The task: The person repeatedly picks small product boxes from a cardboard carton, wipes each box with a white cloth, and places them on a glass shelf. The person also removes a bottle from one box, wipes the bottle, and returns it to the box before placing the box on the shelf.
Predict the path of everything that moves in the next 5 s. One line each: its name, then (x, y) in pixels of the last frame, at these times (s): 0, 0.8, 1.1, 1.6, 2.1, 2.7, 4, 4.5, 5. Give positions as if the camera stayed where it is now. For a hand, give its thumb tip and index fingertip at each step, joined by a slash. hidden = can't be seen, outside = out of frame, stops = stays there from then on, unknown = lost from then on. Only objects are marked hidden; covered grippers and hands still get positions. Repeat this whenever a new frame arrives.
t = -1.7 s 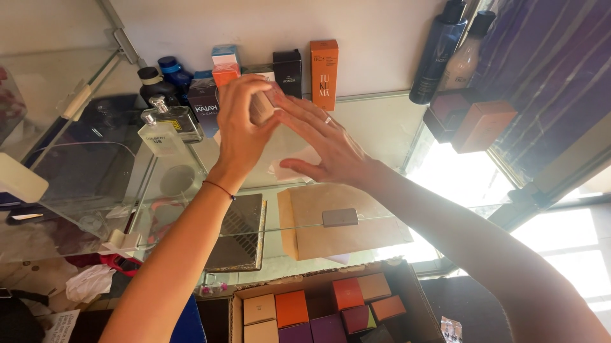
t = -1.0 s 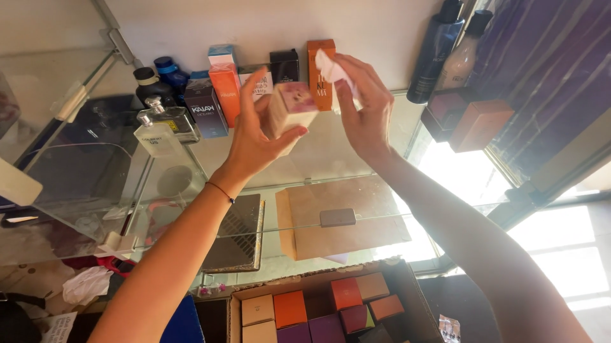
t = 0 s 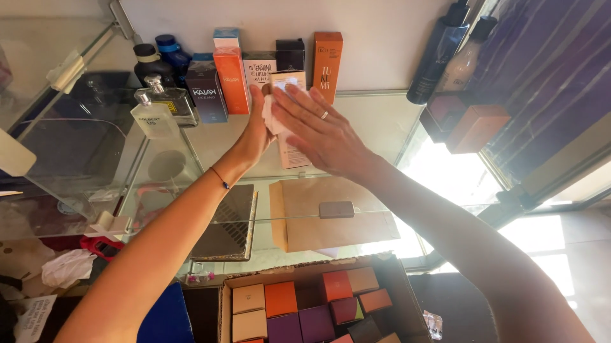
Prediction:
tall cream and pink product box: (289, 119) (278, 98) (285, 99) (300, 136) (280, 94) (296, 124) (252, 75) (304, 94) (372, 78)
white cloth: (274, 116) (277, 151) (284, 148) (307, 98) (280, 153) (324, 95) (295, 141) (312, 151) (362, 128)
left hand: (254, 83)/(278, 74) (248, 73)/(293, 90) (264, 80)/(307, 102) (287, 97)/(312, 111) (259, 72)/(292, 83) (286, 84)/(320, 108) (230, 61)/(241, 54) (318, 111)/(298, 83) (311, 120)/(284, 87)
right hand: (282, 137)/(268, 110) (285, 176)/(267, 146) (287, 170)/(268, 147) (309, 119)/(300, 88) (285, 174)/(264, 149) (332, 115)/(321, 80) (304, 141)/(290, 135) (293, 142)/(314, 112) (355, 108)/(378, 102)

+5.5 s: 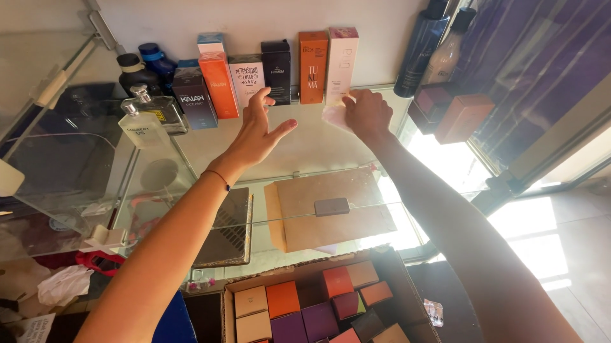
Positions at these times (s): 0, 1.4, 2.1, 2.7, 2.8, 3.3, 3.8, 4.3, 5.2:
tall cream and pink product box: (341, 69) (325, 61) stops
white cloth: (337, 115) (347, 138) (352, 210) (357, 291) (358, 308) stops
maroon and pink product box: hidden (308, 318) (306, 311) (302, 277) (301, 257) (289, 139) (277, 130) (266, 128) (269, 133)
left hand: (295, 123)/(269, 93) (288, 144)/(286, 127) (306, 313)/(312, 294) (312, 272)/(297, 218) (315, 259)/(287, 201) (278, 161)/(285, 112) (268, 145)/(275, 112) (264, 148)/(267, 113) (264, 151)/(270, 115)
right hand: (346, 100)/(350, 96) (356, 126)/(350, 120) (338, 282)/(333, 271) (312, 275)/(301, 214) (308, 256)/(299, 208) (330, 100)/(322, 95) (312, 106)/(310, 109) (297, 131)/(297, 116) (296, 136)/(291, 118)

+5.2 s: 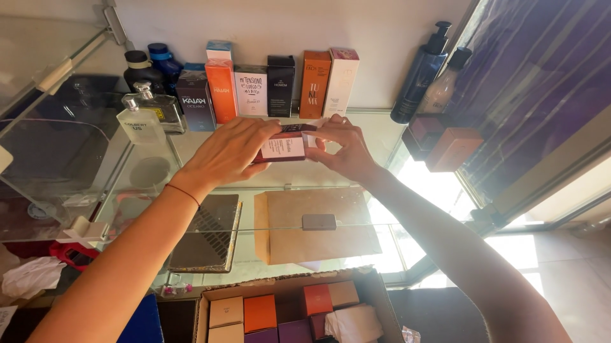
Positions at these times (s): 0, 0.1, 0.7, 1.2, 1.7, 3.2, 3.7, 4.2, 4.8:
white cloth: (353, 324) (353, 324) (353, 324) (353, 324) (353, 324) (296, 143) (291, 147) (299, 127) (301, 138)
maroon and pink product box: (277, 146) (278, 147) (266, 133) (242, 136) stops
dark maroon bottle: hidden (313, 141) (332, 117) (317, 139) (298, 129) (290, 135) (282, 128) (290, 134) (287, 124)
left hand: (267, 162)/(278, 129) (267, 162)/(281, 132) (260, 150)/(269, 118) (315, 178)/(310, 115) (308, 154)/(294, 117) (286, 114)/(300, 126) (271, 112)/(288, 123) (287, 116)/(302, 125) (273, 106)/(295, 119)
right hand: (301, 151)/(299, 133) (298, 153)/(298, 141) (376, 99)/(361, 92) (351, 116)/(341, 112) (338, 285)/(325, 283) (298, 152)/(276, 148) (291, 160)/(269, 153) (308, 138)/(291, 122) (303, 148)/(275, 140)

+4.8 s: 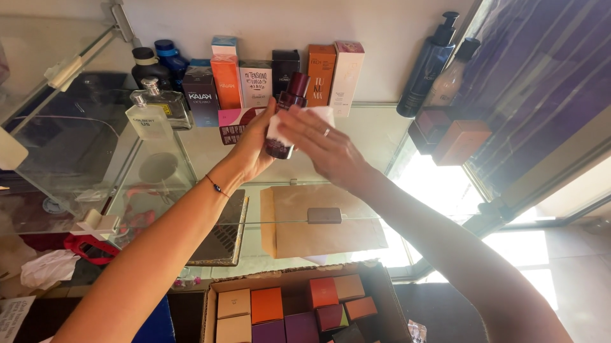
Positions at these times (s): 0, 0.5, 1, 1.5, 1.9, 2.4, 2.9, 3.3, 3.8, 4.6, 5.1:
white cloth: (299, 125) (293, 129) (290, 129) (302, 112) (305, 133) (321, 125) (347, 113) (333, 110) (336, 102) (301, 158) (308, 163)
dark maroon bottle: (288, 115) (286, 106) (279, 104) (294, 121) (283, 101) (272, 98) (295, 124) (309, 131) (305, 121) (278, 92) (310, 113)
left hand: (274, 97)/(296, 110) (268, 94)/(293, 108) (263, 89)/(292, 98) (280, 101)/(306, 112) (267, 91)/(301, 99) (255, 84)/(290, 90) (312, 136)/(299, 111) (308, 132)/(314, 126) (305, 121)/(304, 116) (288, 102)/(266, 83) (311, 131)/(301, 88)
right hand: (304, 138)/(277, 130) (294, 146)/(270, 139) (299, 141)/(275, 132) (317, 130)/(290, 115) (284, 167)/(268, 167) (299, 153)/(287, 151) (317, 119)/(300, 103) (338, 117)/(323, 109) (344, 103)/(340, 86) (293, 160)/(285, 136) (313, 120)/(328, 96)

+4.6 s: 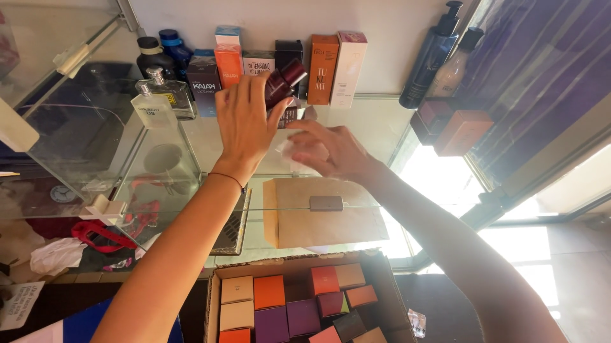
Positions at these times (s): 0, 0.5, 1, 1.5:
maroon and pink product box: (284, 116) (284, 116) (260, 113) (259, 107)
dark maroon bottle: (279, 86) (312, 107) (341, 88) (340, 88)
left hand: (289, 96)/(267, 77) (312, 125)/(302, 82) (283, 125)/(285, 92) (280, 111)/(296, 91)
right hand: (294, 154)/(286, 130) (315, 114)/(330, 90) (342, 92)/(363, 79) (345, 86)/(364, 76)

